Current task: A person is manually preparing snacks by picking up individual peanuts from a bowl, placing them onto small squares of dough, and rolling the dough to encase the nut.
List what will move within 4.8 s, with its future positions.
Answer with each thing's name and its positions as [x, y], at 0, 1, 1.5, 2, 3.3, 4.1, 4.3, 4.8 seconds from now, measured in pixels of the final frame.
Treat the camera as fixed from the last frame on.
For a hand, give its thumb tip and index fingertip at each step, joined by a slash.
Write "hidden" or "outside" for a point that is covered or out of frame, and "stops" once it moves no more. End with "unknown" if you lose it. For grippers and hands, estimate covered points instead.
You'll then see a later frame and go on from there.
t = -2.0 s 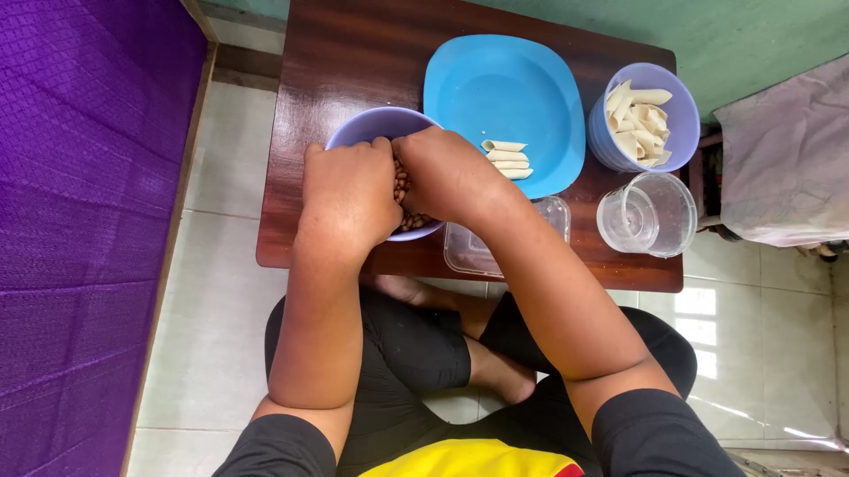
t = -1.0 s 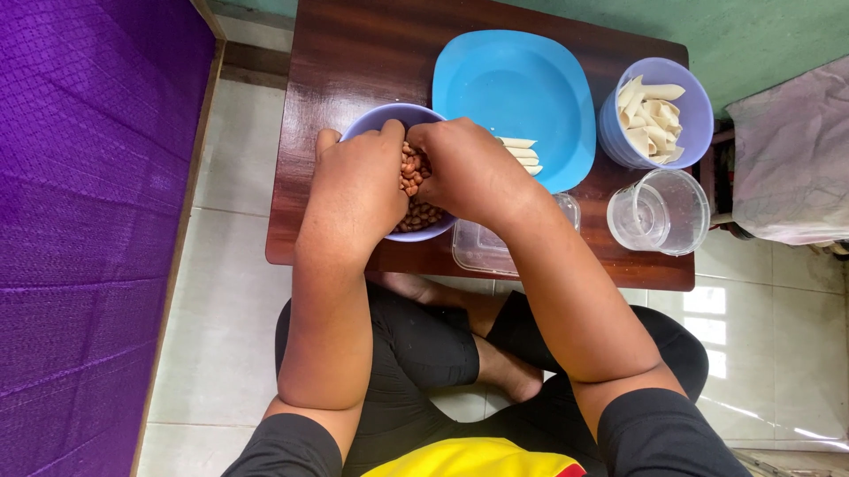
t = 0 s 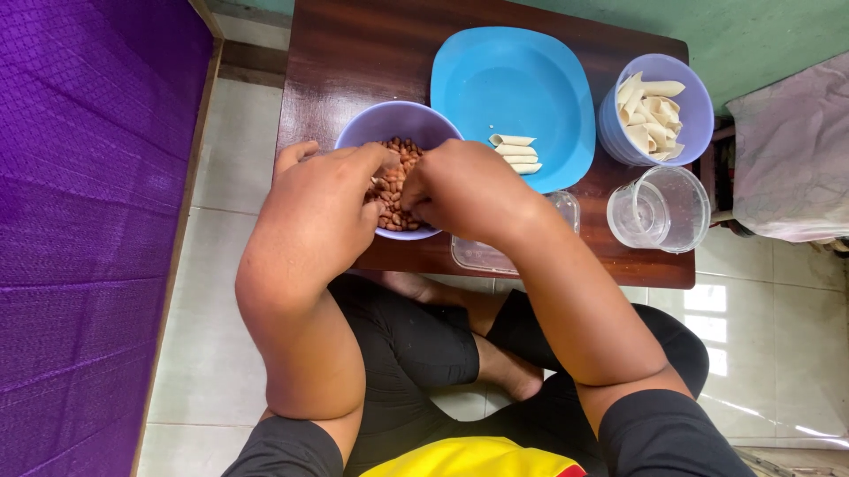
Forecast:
peanut with loose skin: hidden hidden hidden [413, 180] [420, 185] [438, 201] stops
left hand: [374, 211]/[386, 171] [343, 190]/[375, 130] [344, 192]/[375, 129] [393, 189]/[414, 134] [402, 191]/[423, 137] [432, 204]/[437, 189] [423, 208]/[435, 194] [423, 207]/[434, 198]
right hand: [423, 213]/[422, 212] [391, 180]/[375, 163] [401, 178]/[397, 170] [426, 190]/[422, 176] [424, 197]/[428, 180] [450, 216]/[446, 203] stops

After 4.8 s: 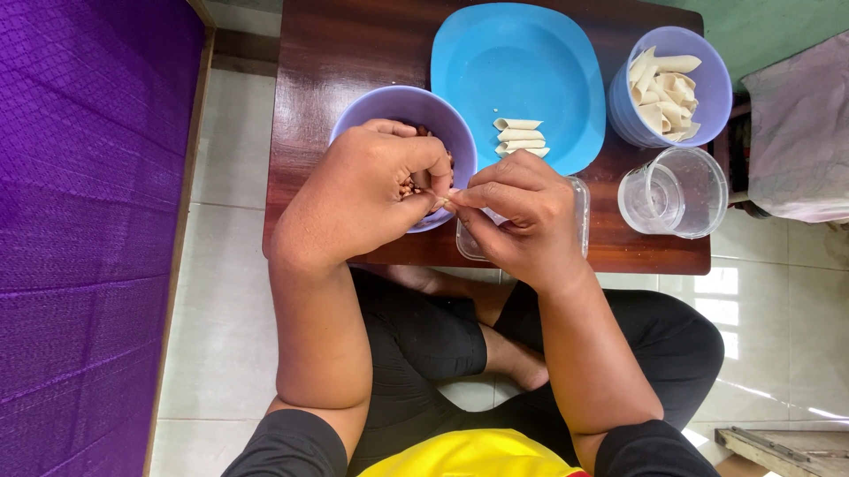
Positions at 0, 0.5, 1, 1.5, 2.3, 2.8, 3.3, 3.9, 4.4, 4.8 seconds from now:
left hand: [427, 202]/[438, 193] [429, 201]/[438, 195] [428, 197]/[434, 196] [426, 197]/[434, 189] [434, 203]/[440, 179] [422, 205]/[432, 181] [367, 194]/[394, 133] [379, 187]/[376, 152] [384, 209]/[397, 152] [377, 200]/[382, 169]
right hand: [460, 213]/[454, 199] [461, 213]/[455, 197] [458, 211]/[457, 196] [456, 204]/[462, 192] [455, 208]/[460, 199] [452, 213]/[455, 205] [442, 190]/[417, 132] [403, 177]/[397, 152] [433, 211]/[421, 191] [407, 200]/[401, 153]

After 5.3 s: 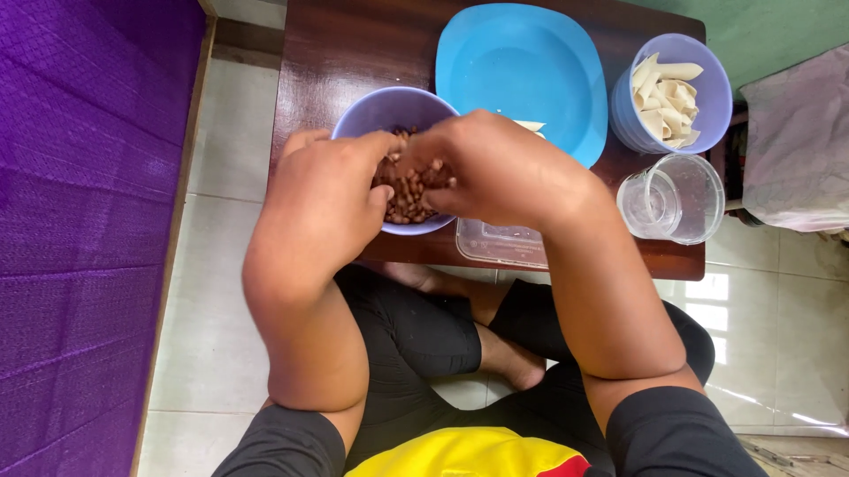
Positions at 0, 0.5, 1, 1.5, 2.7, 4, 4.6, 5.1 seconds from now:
pale peanut: hidden hidden hidden [406, 176] [436, 174] [432, 174] hidden hidden
left hand: [372, 191]/[397, 148] [370, 184]/[392, 155] [377, 178]/[401, 149] [373, 182]/[400, 140] [423, 195]/[430, 149] [423, 188]/[428, 164] [397, 185]/[412, 167] [386, 190]/[405, 145]
right hand: [444, 201]/[405, 178] [429, 167]/[414, 149] [431, 191]/[418, 176] [425, 185]/[421, 172] [435, 183]/[440, 169] [437, 182]/[442, 167] [445, 186]/[441, 176] [446, 183]/[435, 172]

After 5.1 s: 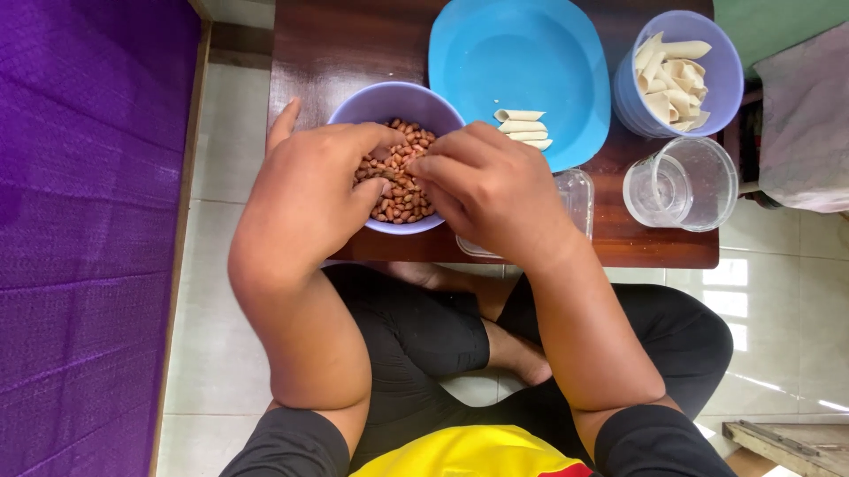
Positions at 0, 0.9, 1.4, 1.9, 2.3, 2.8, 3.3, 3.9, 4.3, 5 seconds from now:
small square of dough: hidden hidden [749, 116] [749, 116] [697, 120] outside outside outside outside outside
left hand: [373, 185]/[390, 138] [594, 205]/[609, 181] [649, 194]/[656, 161] [666, 116]/[669, 110] [625, 98]/[632, 98] [727, 116]/[744, 106] [740, 193]/[770, 159] [734, 217]/[725, 170] [728, 225]/[709, 178] [724, 223]/[698, 178]
right hand: [433, 175]/[420, 164] [681, 185]/[689, 157] [738, 169]/[744, 130] [735, 167]/[724, 128] [720, 166]/[712, 127] [778, 152]/[805, 118] [718, 227]/[766, 185] [749, 211]/[774, 178] [756, 211]/[762, 181] [761, 212]/[760, 190]

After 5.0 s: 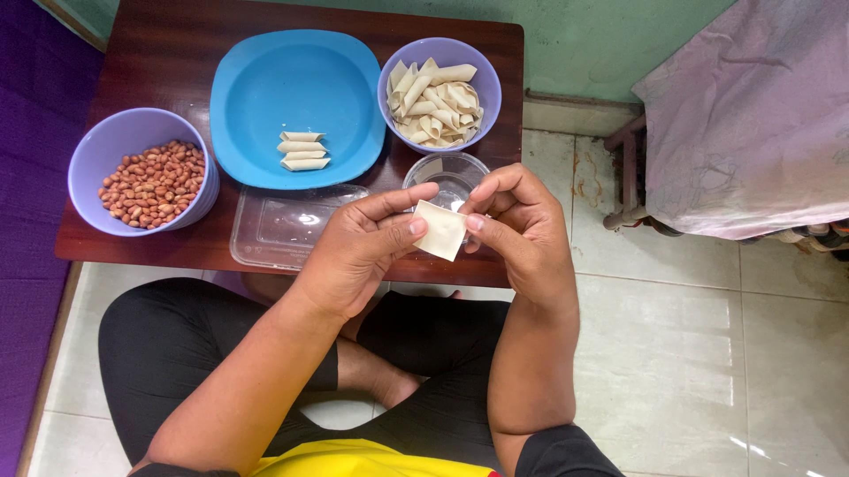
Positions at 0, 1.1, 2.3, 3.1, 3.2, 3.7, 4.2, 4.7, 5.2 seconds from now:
left hand: [425, 227]/[428, 187] [425, 218]/[440, 200] [419, 220]/[443, 213] [408, 218]/[439, 204] [408, 218]/[439, 204] [407, 217]/[437, 200] [412, 213]/[433, 195] [422, 223]/[424, 195] [420, 221]/[419, 213]
right hand: [471, 217]/[479, 196] [471, 208]/[481, 191] [424, 244]/[421, 203] [439, 231]/[432, 192] [445, 229]/[438, 184] [461, 223]/[454, 182] [454, 219]/[454, 173] [453, 222]/[455, 173] [437, 232]/[442, 204]

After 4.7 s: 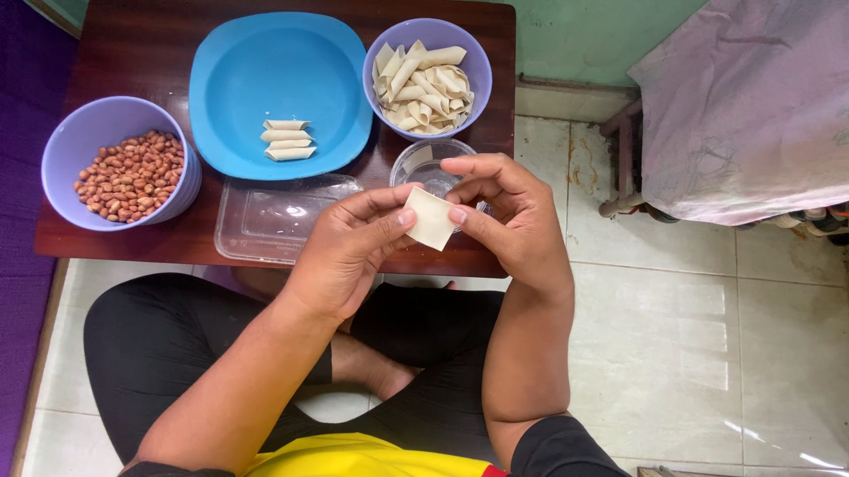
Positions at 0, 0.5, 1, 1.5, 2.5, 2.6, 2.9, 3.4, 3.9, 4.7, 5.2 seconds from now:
left hand: [415, 215]/[417, 186] [412, 213]/[412, 204] [421, 213]/[414, 208] [409, 205]/[408, 219] [420, 219]/[417, 224] [420, 220]/[417, 225] [428, 234]/[422, 238] [427, 240]/[421, 246] [427, 239]/[426, 233] [440, 239]/[436, 233] [425, 239]/[423, 243]
right hand: [446, 213]/[447, 162] [430, 224]/[434, 194] [440, 211]/[441, 227] [445, 211]/[447, 223] [441, 219]/[454, 231] [444, 218]/[454, 228] [446, 207]/[451, 220] [450, 203]/[453, 219] [447, 207]/[447, 227] [443, 208]/[448, 228] [448, 202]/[451, 225]

